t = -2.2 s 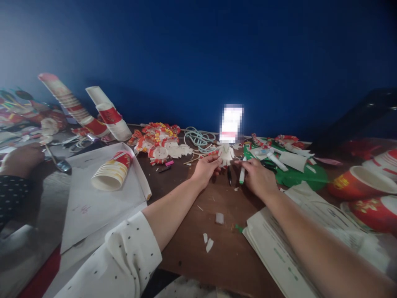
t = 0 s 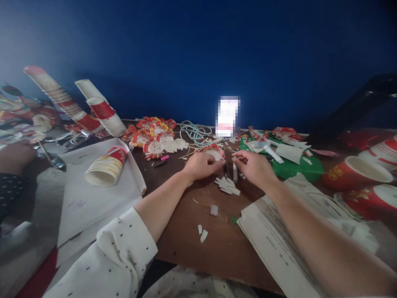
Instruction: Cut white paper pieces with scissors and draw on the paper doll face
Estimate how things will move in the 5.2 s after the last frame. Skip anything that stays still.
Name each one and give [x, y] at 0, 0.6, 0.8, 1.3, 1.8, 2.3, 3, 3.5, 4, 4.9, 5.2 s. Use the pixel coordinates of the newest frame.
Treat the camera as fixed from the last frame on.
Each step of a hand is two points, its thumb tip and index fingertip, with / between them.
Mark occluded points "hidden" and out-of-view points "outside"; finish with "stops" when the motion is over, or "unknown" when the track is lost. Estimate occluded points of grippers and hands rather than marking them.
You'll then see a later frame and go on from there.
black ink pen: [226, 169] [226, 157] [243, 144] [257, 140] [247, 152] [241, 149] [233, 143] [226, 147] [231, 144] [226, 155] [225, 156]
left hand: [222, 161]/[210, 171] [207, 157]/[203, 147] [208, 158]/[206, 149] [214, 171]/[218, 169] [214, 176]/[219, 174] [214, 177]/[218, 172] [211, 174]/[216, 163] [214, 176]/[218, 166] [213, 176]/[214, 173] stops
right hand: [234, 160]/[232, 156] [230, 164]/[232, 157] [242, 152]/[241, 148] [239, 149]/[246, 151] [234, 155]/[234, 154] [228, 153]/[226, 150] [229, 145]/[225, 138] [220, 149]/[216, 145] [226, 148]/[222, 140] [221, 161]/[221, 159] [220, 161]/[220, 160]

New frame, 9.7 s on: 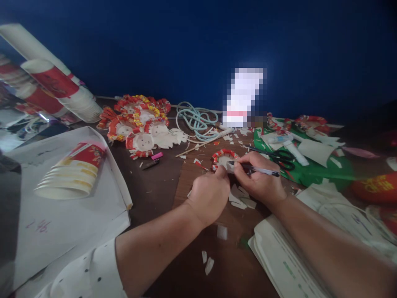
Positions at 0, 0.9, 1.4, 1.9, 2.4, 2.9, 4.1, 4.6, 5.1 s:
black ink pen: [254, 169] [254, 168] [254, 169] [254, 170] [254, 170] [254, 170] [256, 169] [256, 169] [257, 161]
left hand: [219, 183]/[223, 177] [219, 183]/[223, 178] [219, 183]/[223, 178] [220, 183]/[223, 177] [220, 182]/[223, 177] [221, 183]/[223, 178] [220, 183]/[223, 179] [220, 183]/[222, 180] [227, 173]/[232, 157]
right hand: [236, 164]/[237, 163] [235, 164]/[236, 163] [235, 164]/[236, 163] [235, 164]/[237, 163] [235, 164]/[236, 164] [235, 165]/[236, 164] [238, 163]/[239, 164] [238, 163]/[239, 162] [245, 149]/[243, 145]

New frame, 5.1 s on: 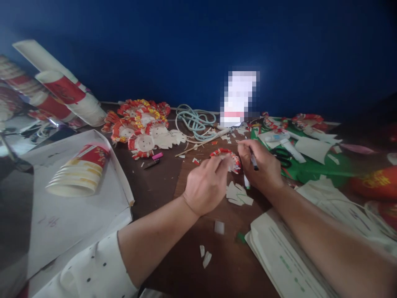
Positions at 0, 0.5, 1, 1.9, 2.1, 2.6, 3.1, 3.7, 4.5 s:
paper doll face with red fringe: [226, 161] [223, 162] [225, 162] [222, 151] [222, 152] [220, 157] stops
black ink pen: [252, 158] [244, 163] [254, 159] [251, 160] [252, 160] [243, 163] [250, 160] [258, 164] [255, 160]
left hand: [223, 171]/[228, 156] [217, 164]/[213, 148] [211, 161]/[210, 141] [210, 155]/[208, 145] [212, 157]/[210, 147] [211, 162]/[208, 148] [225, 180]/[224, 181] [223, 177]/[224, 172] [224, 177]/[224, 172]
right hand: [241, 147]/[239, 144] [232, 156]/[236, 147] [240, 148]/[244, 138] [234, 155]/[240, 139] [235, 154]/[241, 138] [232, 159]/[233, 146] [238, 152]/[238, 140] [239, 153]/[234, 147] [234, 158]/[233, 154]

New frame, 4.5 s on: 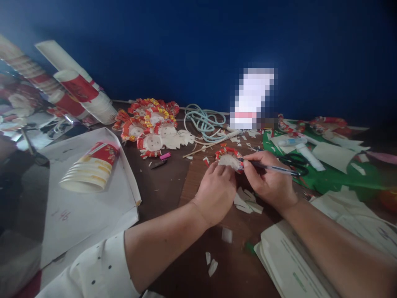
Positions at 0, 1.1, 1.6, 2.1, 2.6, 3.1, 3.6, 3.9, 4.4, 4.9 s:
black ink pen: [269, 166] [267, 166] [260, 168] [256, 168] [255, 168] [255, 169] [255, 169] [254, 169] [255, 169] [259, 168]
right hand: [246, 163]/[244, 159] [244, 163]/[244, 160] [240, 166]/[239, 163] [237, 167]/[236, 163] [237, 167]/[236, 164] [236, 167]/[235, 164] [237, 167]/[236, 164] [237, 167]/[236, 165] [237, 168]/[236, 164] [241, 166]/[240, 163]

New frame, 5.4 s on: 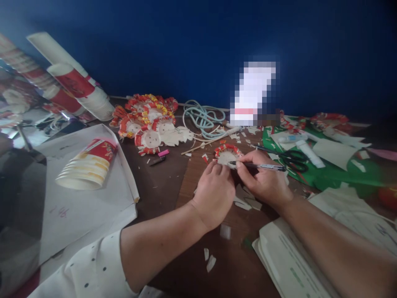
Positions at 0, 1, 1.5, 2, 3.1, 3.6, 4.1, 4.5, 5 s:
black ink pen: [258, 166] [255, 166] [255, 166] [254, 166] [255, 166] [255, 166] [260, 165] [259, 160] [249, 164]
left hand: [231, 182]/[231, 172] [232, 183]/[232, 172] [232, 183]/[232, 172] [232, 183]/[232, 172] [232, 182]/[232, 172] [232, 182]/[232, 174] [232, 183]/[230, 175] [231, 183]/[228, 180] [231, 179]/[234, 171]
right hand: [239, 164]/[238, 162] [237, 165]/[235, 163] [236, 165]/[235, 163] [236, 165]/[235, 162] [237, 166]/[236, 162] [237, 165]/[236, 162] [239, 163]/[238, 160] [243, 154]/[247, 139] [240, 158]/[241, 144]

